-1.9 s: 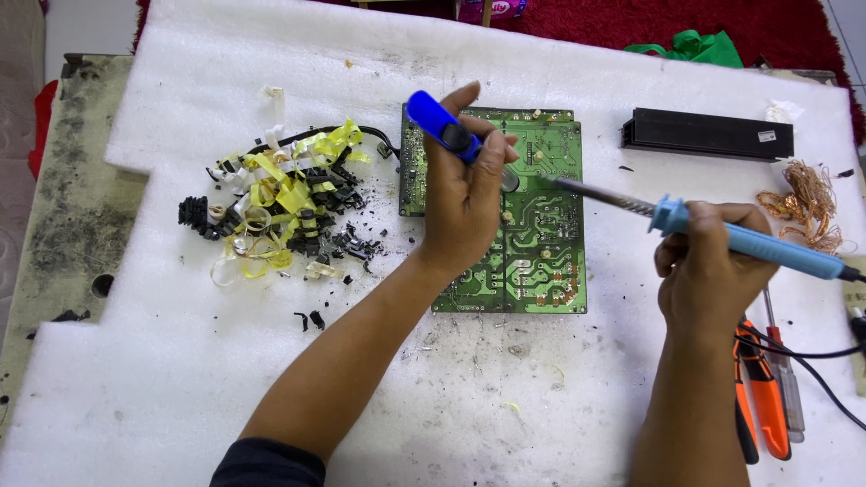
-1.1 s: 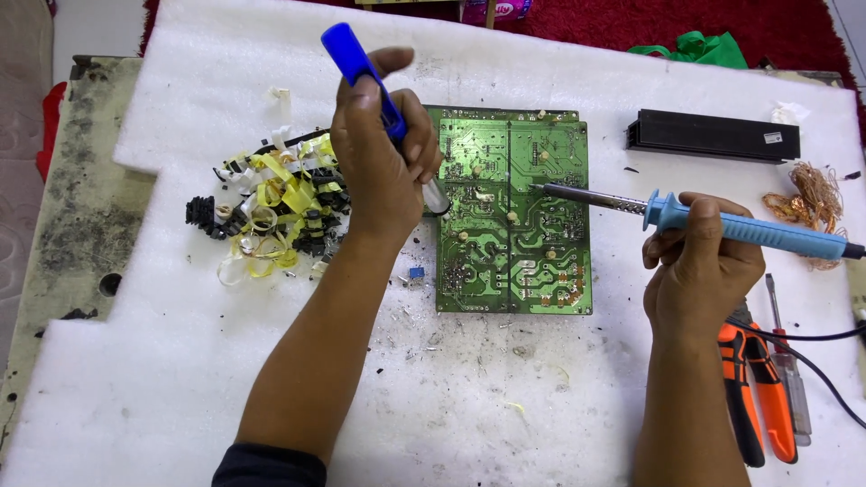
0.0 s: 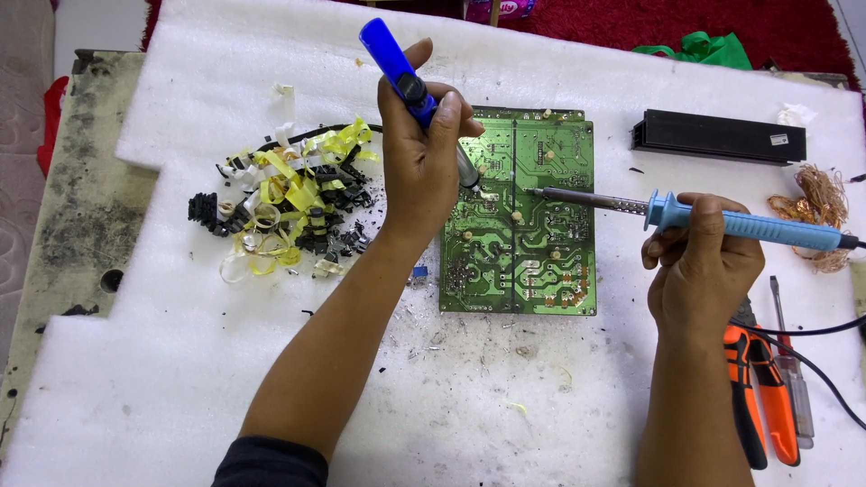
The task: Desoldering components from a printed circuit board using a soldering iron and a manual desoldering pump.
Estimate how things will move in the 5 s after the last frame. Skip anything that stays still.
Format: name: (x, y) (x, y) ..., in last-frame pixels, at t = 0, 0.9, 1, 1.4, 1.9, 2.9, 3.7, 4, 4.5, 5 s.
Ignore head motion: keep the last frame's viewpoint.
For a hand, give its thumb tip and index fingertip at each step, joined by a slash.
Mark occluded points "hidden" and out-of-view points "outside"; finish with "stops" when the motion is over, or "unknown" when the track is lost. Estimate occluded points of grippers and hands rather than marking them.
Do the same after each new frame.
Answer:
blue and silver desoldering pump: (422, 107) (426, 105) (430, 104) (431, 102) (431, 102) (455, 118) (465, 118) stops
light blue soldering iron: (687, 215) (685, 215) (685, 216) (685, 220) (687, 220) (683, 221) (674, 230) (674, 231) (669, 241) (663, 250)
left hand: (449, 99)/(427, 50) (455, 105)/(430, 54) (460, 104)/(435, 52) (460, 102)/(435, 48) (459, 103)/(433, 47) (479, 116)/(446, 62) (490, 117)/(461, 63) stops
right hand: (709, 195)/(684, 206) (676, 204)/(680, 204) (678, 204)/(682, 210) (691, 199)/(691, 221) (690, 199)/(691, 221) (673, 204)/(683, 222) (667, 216)/(679, 226) (669, 215)/(682, 232) (659, 224)/(669, 240) (646, 238)/(662, 240)

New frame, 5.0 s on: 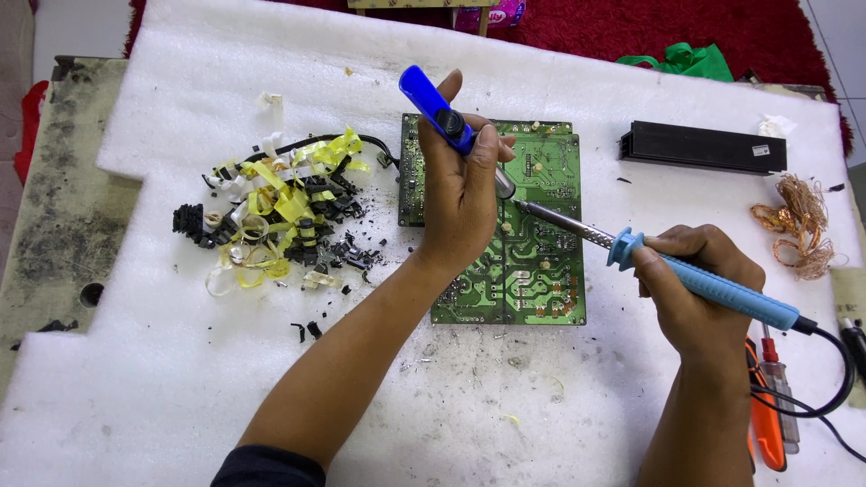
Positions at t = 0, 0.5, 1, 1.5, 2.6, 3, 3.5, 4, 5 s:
blue and silver desoldering pump: (460, 137) (471, 143) (426, 125) (389, 121) (427, 108) (434, 118) (437, 118) (428, 122) (438, 128)
light blue soldering iron: (654, 261) (671, 241) (719, 225) (702, 223) (681, 229) (672, 231) (670, 233) (667, 234) (659, 237)
left hand: (484, 135)/(457, 81) (498, 141)/(472, 87) (432, 129)/(467, 125) (388, 103)/(428, 83) (455, 105)/(443, 58) (459, 113)/(445, 67) (465, 116)/(450, 70) (451, 111)/(439, 74) (462, 125)/(438, 76)
right hand: (637, 249)/(652, 251) (675, 226)/(683, 246) (741, 205)/(727, 217) (725, 206)/(704, 214) (682, 215)/(686, 226) (673, 214)/(679, 228) (670, 214)/(681, 229) (663, 214)/(675, 232) (654, 221)/(665, 240)

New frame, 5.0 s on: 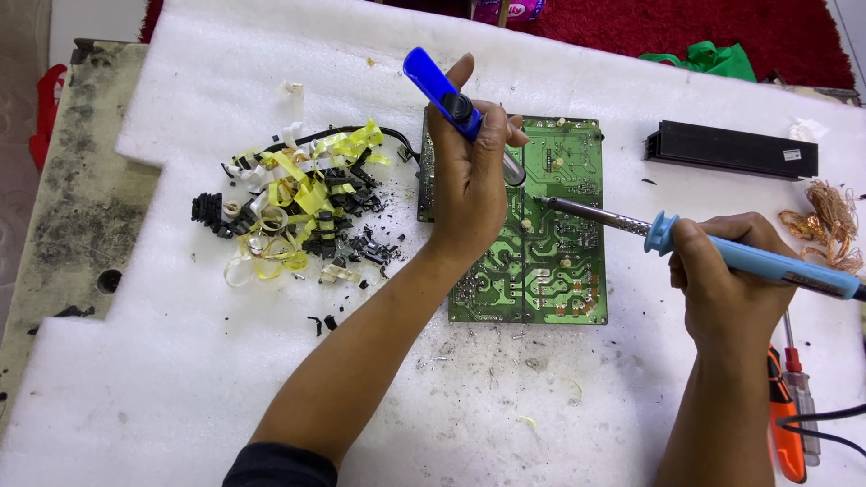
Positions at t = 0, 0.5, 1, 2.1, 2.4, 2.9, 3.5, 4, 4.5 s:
blue and silver desoldering pump: (467, 122) (481, 126) (483, 130) (477, 126) (477, 127) (483, 128) (487, 134) (522, 155) (400, 115)
light blue soldering iron: (687, 241) (692, 229) (690, 233) (701, 230) (693, 230) (684, 248) (671, 267) (758, 231) (711, 228)
left hand: (492, 120)/(469, 68) (505, 128)/(484, 75) (509, 130)/(489, 75) (502, 127)/(482, 74) (503, 129)/(485, 77) (509, 130)/(492, 77) (512, 134)/(495, 81) (548, 162)/(545, 124) (374, 68)/(431, 131)
right hand: (683, 224)/(694, 244) (694, 207)/(703, 234) (688, 213)/(699, 231) (718, 205)/(712, 238) (705, 206)/(702, 237) (681, 233)/(690, 249) (657, 267)/(679, 255) (769, 213)/(769, 227) (725, 214)/(712, 219)

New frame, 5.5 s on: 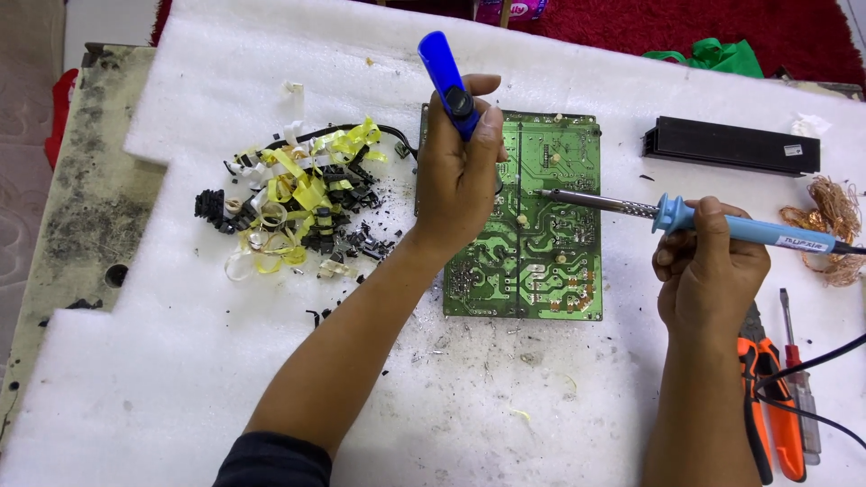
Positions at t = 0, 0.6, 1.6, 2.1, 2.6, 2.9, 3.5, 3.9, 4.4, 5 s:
blue and silver desoldering pump: (464, 119) (480, 120) (467, 125) (481, 131) (486, 133) (407, 116) (400, 100) (402, 101) (427, 96) (391, 122)
light blue soldering iron: (693, 219) (691, 218) (679, 244) (671, 255) (753, 222) (709, 220) (703, 217) (722, 215) (729, 224) (708, 228)
left hand: (490, 118)/(494, 89) (508, 122)/(508, 90) (494, 122)/(491, 89) (510, 132)/(506, 95) (511, 142)/(523, 123) (386, 71)/(434, 135) (397, 75)/(414, 49) (415, 82)/(416, 58) (445, 82)/(442, 38) (425, 119)/(401, 63)
right hand: (710, 198)/(695, 213) (709, 198)/(693, 215) (676, 232)/(680, 236) (659, 246)/(671, 237) (784, 205)/(756, 213) (733, 202)/(712, 211) (725, 205)/(702, 202) (760, 200)/(721, 202) (775, 202)/(731, 213) (749, 204)/(704, 219)

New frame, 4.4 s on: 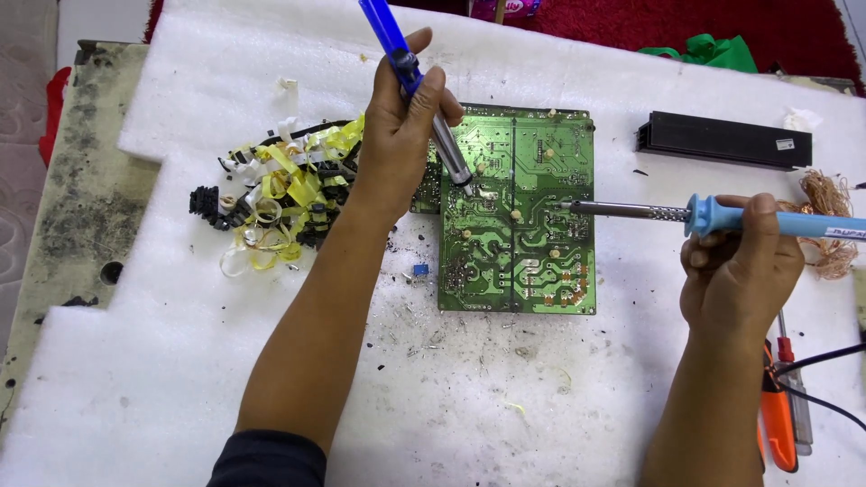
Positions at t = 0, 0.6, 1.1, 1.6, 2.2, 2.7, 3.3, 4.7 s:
blue and silver desoldering pump: (419, 92) (383, 118) (400, 177) (422, 183) (425, 183) (426, 183) (428, 186) (432, 191)
light blue soldering iron: (720, 218) (699, 222) (681, 226) (662, 226) (661, 226) (664, 229) (664, 245) (660, 246)
left hand: (436, 78)/(433, 34) (416, 115)/(392, 59) (418, 173)/(425, 136) (443, 181)/(454, 148) (448, 183)/(456, 149) (451, 184)/(457, 150) (453, 187)/(457, 154) (457, 194)/(459, 157)
right hand: (764, 195)/(721, 206) (739, 198)/(695, 213) (712, 204)/(679, 219) (692, 202)/(659, 219) (688, 202)/(657, 219) (678, 207)/(661, 223) (666, 220)/(657, 233) (660, 229)/(652, 234)

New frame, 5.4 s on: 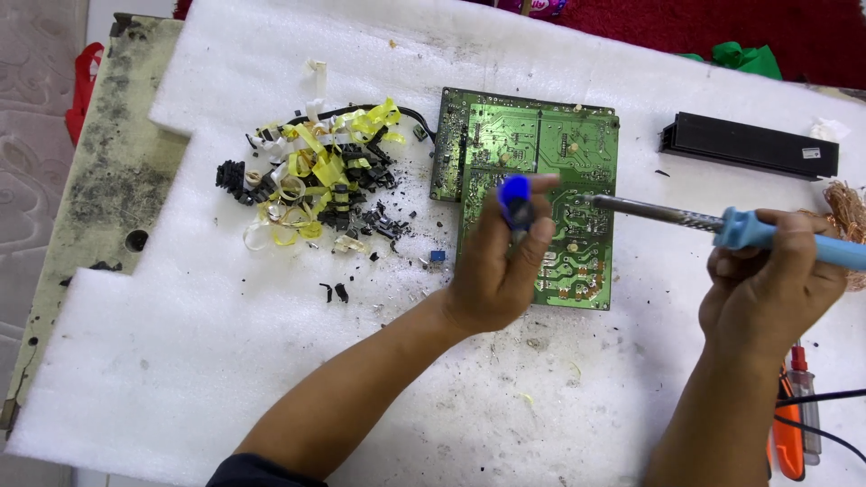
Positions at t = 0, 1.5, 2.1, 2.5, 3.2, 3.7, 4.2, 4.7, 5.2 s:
blue and silver desoldering pump: (517, 216) (430, 158) (432, 159) (434, 160) (445, 167) (447, 170) (458, 175) (414, 184) (404, 162)
light blue soldering iron: (751, 233) (681, 231) (675, 235) (675, 239) (673, 242) (671, 245) (706, 224) (694, 229) (670, 230)
left hand: (544, 228)/(551, 189) (439, 145)/(457, 133) (452, 154)/(459, 132) (459, 160)/(460, 132) (470, 173)/(464, 136) (475, 177)/(468, 139) (480, 182)/(480, 146) (373, 161)/(451, 203) (395, 144)/(414, 103)
right hand: (778, 214)/(758, 230) (698, 208)/(676, 221) (688, 213)/(671, 226) (682, 219)/(674, 226) (677, 234)/(672, 233) (676, 242)/(667, 237) (726, 205)/(704, 213) (724, 206)/(694, 217) (690, 206)/(666, 216)

